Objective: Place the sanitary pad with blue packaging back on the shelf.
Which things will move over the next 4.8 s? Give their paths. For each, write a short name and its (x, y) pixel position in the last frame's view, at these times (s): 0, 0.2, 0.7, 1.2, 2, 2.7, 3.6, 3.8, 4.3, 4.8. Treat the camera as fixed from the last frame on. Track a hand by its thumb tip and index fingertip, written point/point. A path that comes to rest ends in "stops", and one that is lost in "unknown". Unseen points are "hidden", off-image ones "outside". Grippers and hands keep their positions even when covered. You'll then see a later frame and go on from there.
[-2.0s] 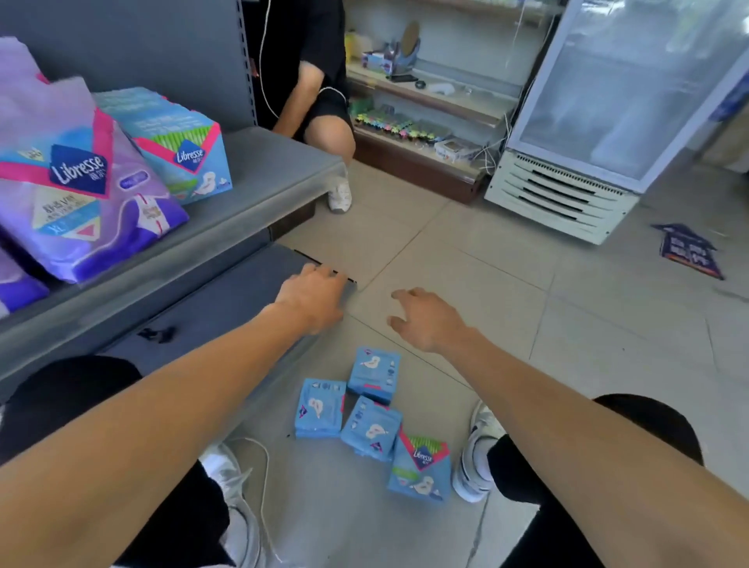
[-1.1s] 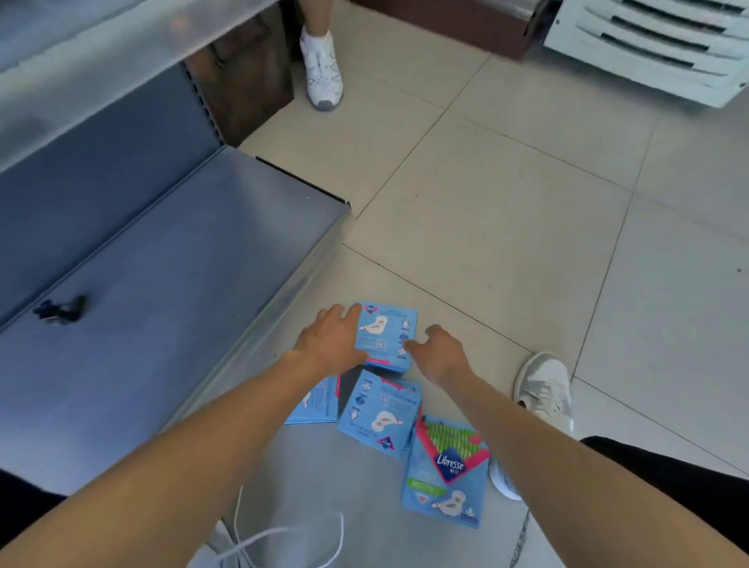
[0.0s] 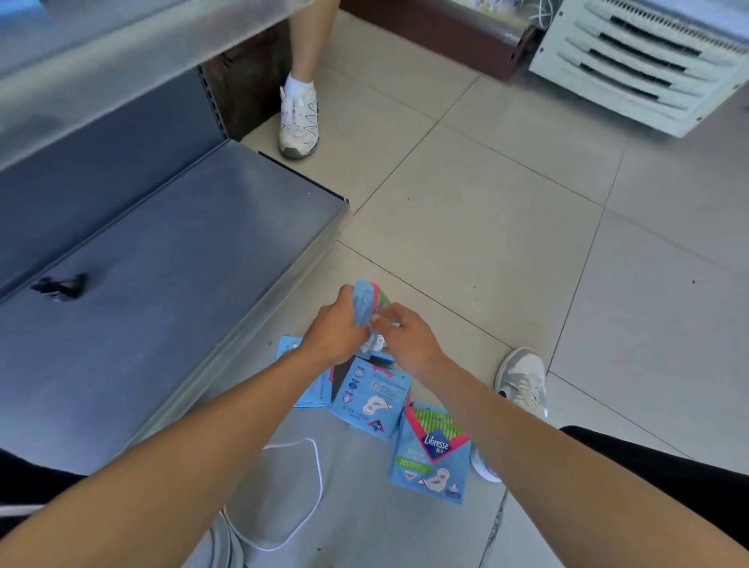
blue sanitary pad pack: (367, 305) (346, 312) (324, 311) (329, 311) (267, 153) hidden outside outside outside outside
blue sanitary pad pack: (377, 343) (379, 329) (376, 327) (383, 333) (356, 165) outside outside outside outside outside
left hand: (366, 325)/(357, 302) (337, 319)/(330, 301) (316, 313)/(310, 297) (322, 311)/(314, 298) (271, 108)/(300, 127) unknown
right hand: (374, 316)/(373, 320) (397, 324)/(395, 326) (374, 323)/(400, 334) (389, 333)/(400, 342) (383, 181)/(368, 188) outside outside outside outside outside

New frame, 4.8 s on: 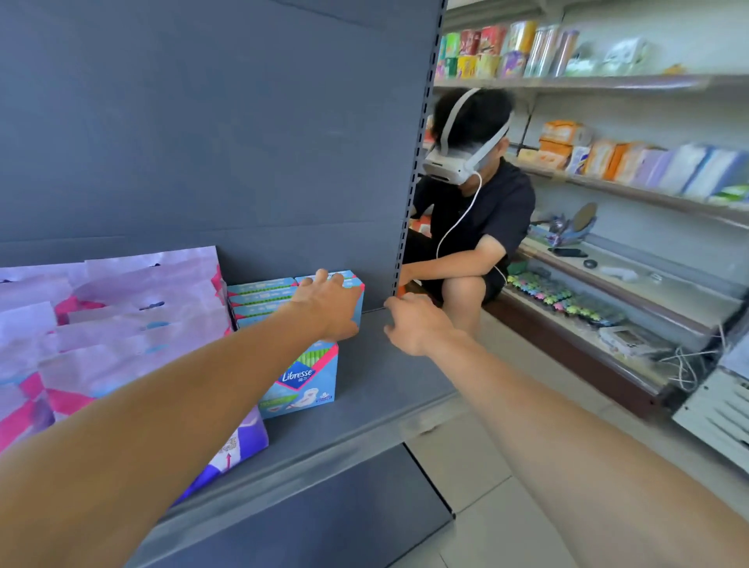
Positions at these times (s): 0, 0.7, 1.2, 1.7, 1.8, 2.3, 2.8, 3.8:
blue sanitary pad pack: (353, 299) (341, 289) stops
left hand: (356, 323)/(351, 296) (415, 539)/(423, 486) outside outside outside outside outside outside
right hand: (387, 324)/(391, 308) outside/(515, 531) outside outside outside outside outside outside

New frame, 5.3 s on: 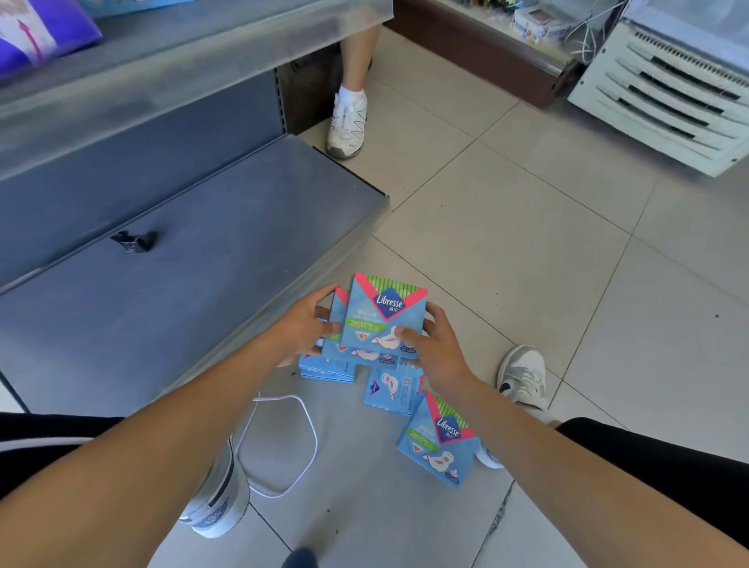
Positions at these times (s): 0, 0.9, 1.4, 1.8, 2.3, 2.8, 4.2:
blue sanitary pad pack: (336, 329) hidden hidden outside outside outside outside
blue sanitary pad pack: (384, 314) outside outside outside outside outside outside
left hand: (341, 328)/(343, 289) outside outside outside outside outside outside
right hand: (396, 326)/(412, 307) outside outside outside outside outside outside

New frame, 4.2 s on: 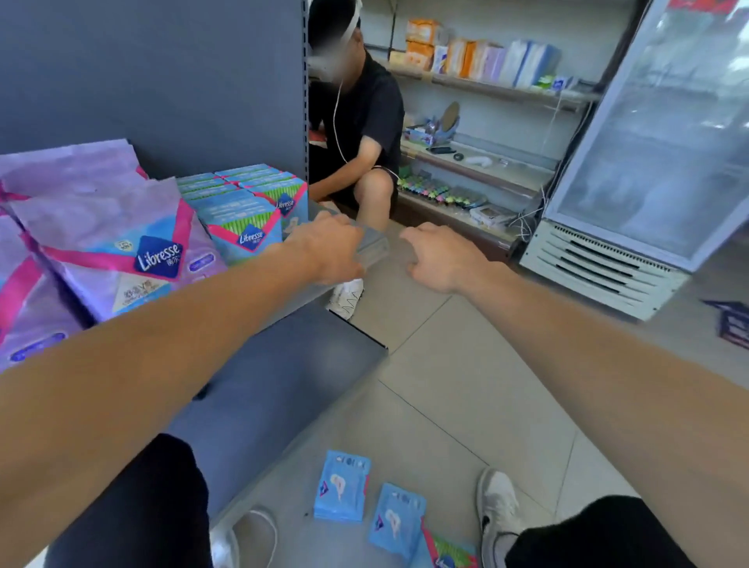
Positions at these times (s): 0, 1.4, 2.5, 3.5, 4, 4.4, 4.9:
blue sanitary pad pack: (342, 485) (350, 480) (398, 492) (385, 453) (385, 356) (324, 243) (315, 164)
blue sanitary pad pack: hidden hidden (419, 484) (422, 459) (445, 358) (377, 254) (340, 204)
left hand: (362, 265)/(352, 236) (343, 496)/(338, 449) (373, 499)/(402, 469) (391, 459)/(386, 446) (371, 366)/(372, 347) (331, 262)/(333, 234) (330, 219)/(293, 160)
right hand: (409, 263)/(406, 242) (373, 484)/(373, 461) (411, 447)/(408, 470) (422, 454)/(419, 457) (461, 349)/(453, 342) (392, 237)/(391, 235) (351, 181)/(364, 164)

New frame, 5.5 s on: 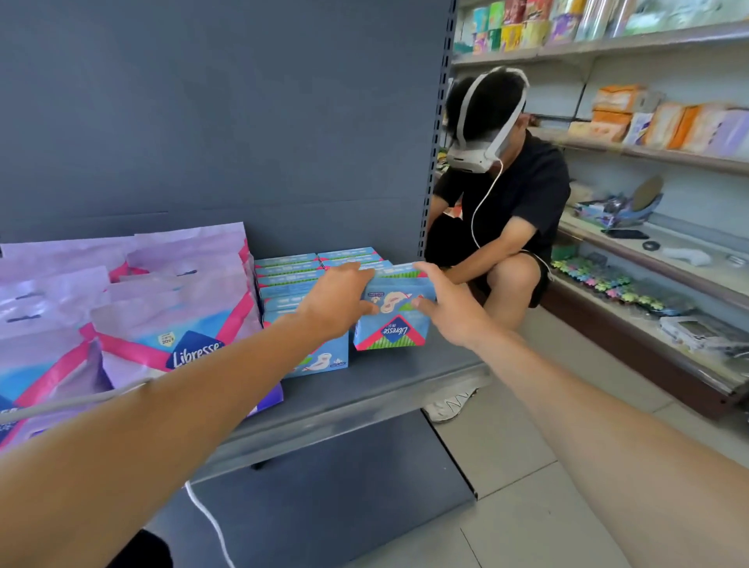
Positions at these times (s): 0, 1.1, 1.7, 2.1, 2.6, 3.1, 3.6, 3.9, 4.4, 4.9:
blue sanitary pad pack: (392, 272) (372, 287) stops
left hand: (376, 307)/(363, 286) (366, 331)/(363, 278) (407, 485)/(417, 438) outside outside outside outside outside outside outside/(371, 531)
right hand: (414, 298)/(414, 266) (412, 315)/(402, 270) (455, 486)/(461, 432) outside outside outside outside outside outside outside

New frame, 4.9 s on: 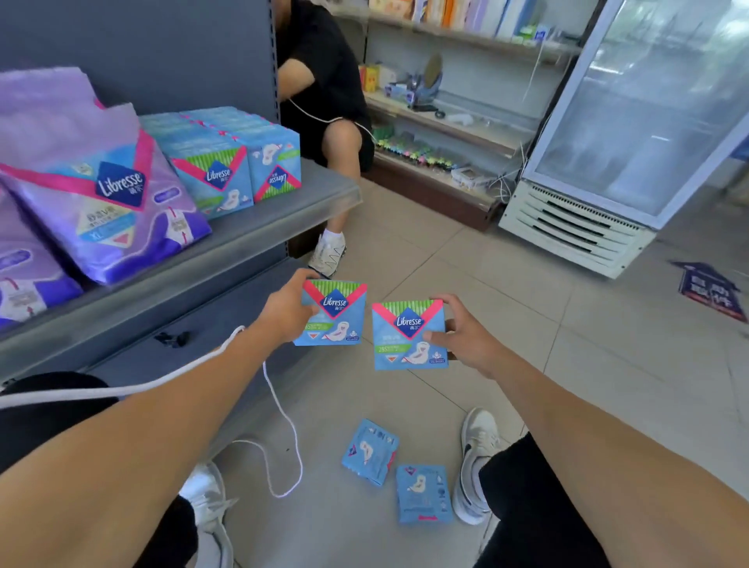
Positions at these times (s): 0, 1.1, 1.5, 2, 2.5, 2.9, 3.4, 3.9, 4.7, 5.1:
blue sanitary pad pack: (331, 313) (200, 164) (203, 140) (223, 140) (220, 147) (228, 147) (217, 146) (217, 146) hidden hidden
blue sanitary pad pack: (410, 335) (268, 178) (249, 176) (247, 191) (241, 200) (245, 199) (242, 199) (242, 199) (242, 199) hidden
left hand: (313, 305)/(316, 279) (180, 162)/(187, 126) (226, 180)/(205, 134) (229, 193)/(207, 134) (224, 172)/(204, 139) (227, 177)/(205, 143) (226, 195)/(206, 142) (284, 244)/(272, 201) (366, 430)/(362, 390) (385, 461)/(379, 422)
right hand: (423, 337)/(428, 305) (284, 164)/(279, 126) (268, 166)/(257, 127) (262, 175)/(250, 137) (252, 185)/(237, 144) (262, 184)/(248, 143) (270, 179)/(239, 140) (338, 233)/(325, 203) (422, 437)/(428, 414) (400, 479)/(425, 459)

